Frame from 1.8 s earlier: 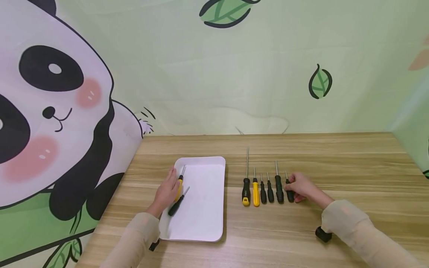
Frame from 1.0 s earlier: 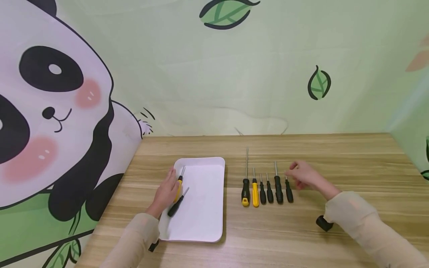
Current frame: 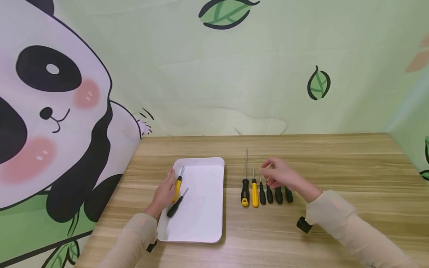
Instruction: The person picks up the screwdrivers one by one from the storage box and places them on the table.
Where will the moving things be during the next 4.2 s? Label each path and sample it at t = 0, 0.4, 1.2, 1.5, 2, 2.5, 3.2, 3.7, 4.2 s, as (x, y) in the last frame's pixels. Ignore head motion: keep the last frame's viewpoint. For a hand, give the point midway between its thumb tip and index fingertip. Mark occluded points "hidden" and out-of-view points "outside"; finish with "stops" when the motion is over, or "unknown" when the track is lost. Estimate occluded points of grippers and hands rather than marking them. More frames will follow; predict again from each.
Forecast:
right hand: (255, 167) (243, 173) (214, 184) (204, 186) (195, 187) (189, 188) (184, 190) (182, 191) (180, 193)

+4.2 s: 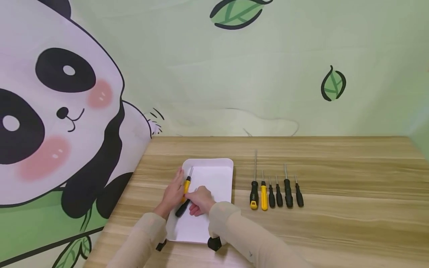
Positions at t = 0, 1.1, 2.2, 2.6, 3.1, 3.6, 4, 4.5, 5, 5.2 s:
small black screwdriver: (184, 205) (186, 207) (185, 212) (192, 215) (193, 214) (194, 211) (195, 207) (199, 197) (205, 189) (207, 186)
right hand: (188, 193) (189, 197) (189, 201) (191, 203) (191, 203) (193, 200) (194, 196) (199, 187) (203, 181) (206, 178)

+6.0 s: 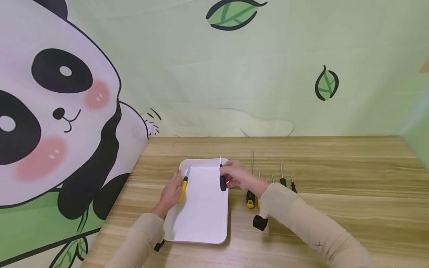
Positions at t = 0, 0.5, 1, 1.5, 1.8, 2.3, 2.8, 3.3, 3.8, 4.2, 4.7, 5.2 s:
small black screwdriver: (222, 178) (239, 177) (254, 175) (273, 173) (284, 173) (296, 177) (302, 184) (303, 190) stops
right hand: (218, 169) (233, 168) (248, 166) (264, 165) (274, 166) (285, 169) (291, 176) (292, 181) stops

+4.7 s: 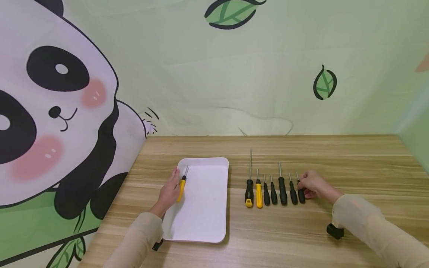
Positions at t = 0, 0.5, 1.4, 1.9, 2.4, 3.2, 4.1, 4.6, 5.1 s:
right hand: (290, 182) (290, 182) (293, 175) (286, 164) (270, 159) (239, 161) (210, 172) (201, 176) (194, 179)

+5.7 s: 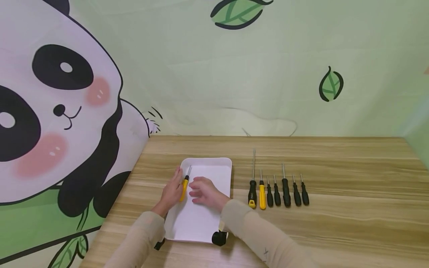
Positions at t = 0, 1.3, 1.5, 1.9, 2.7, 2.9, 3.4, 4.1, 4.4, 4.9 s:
yellow screwdriver with black collar: (186, 185) (186, 185) (185, 185) (182, 191) (182, 192) (183, 191) (184, 191) (185, 190) (187, 190) (195, 183)
right hand: (191, 178) (190, 180) (190, 181) (184, 187) (180, 192) (181, 191) (181, 191) (179, 193) (180, 193) (188, 187)

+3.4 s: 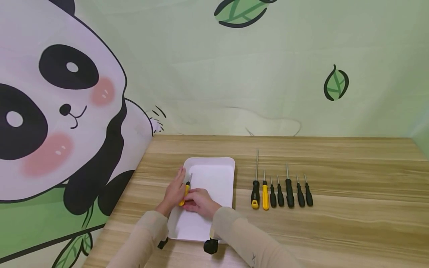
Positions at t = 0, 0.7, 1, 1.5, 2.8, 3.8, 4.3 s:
yellow screwdriver with black collar: (187, 190) (188, 190) (190, 189) (198, 183) (216, 172) (244, 173) (262, 172)
right hand: (184, 190) (182, 192) (183, 192) (191, 186) (212, 174) (239, 176) (256, 174)

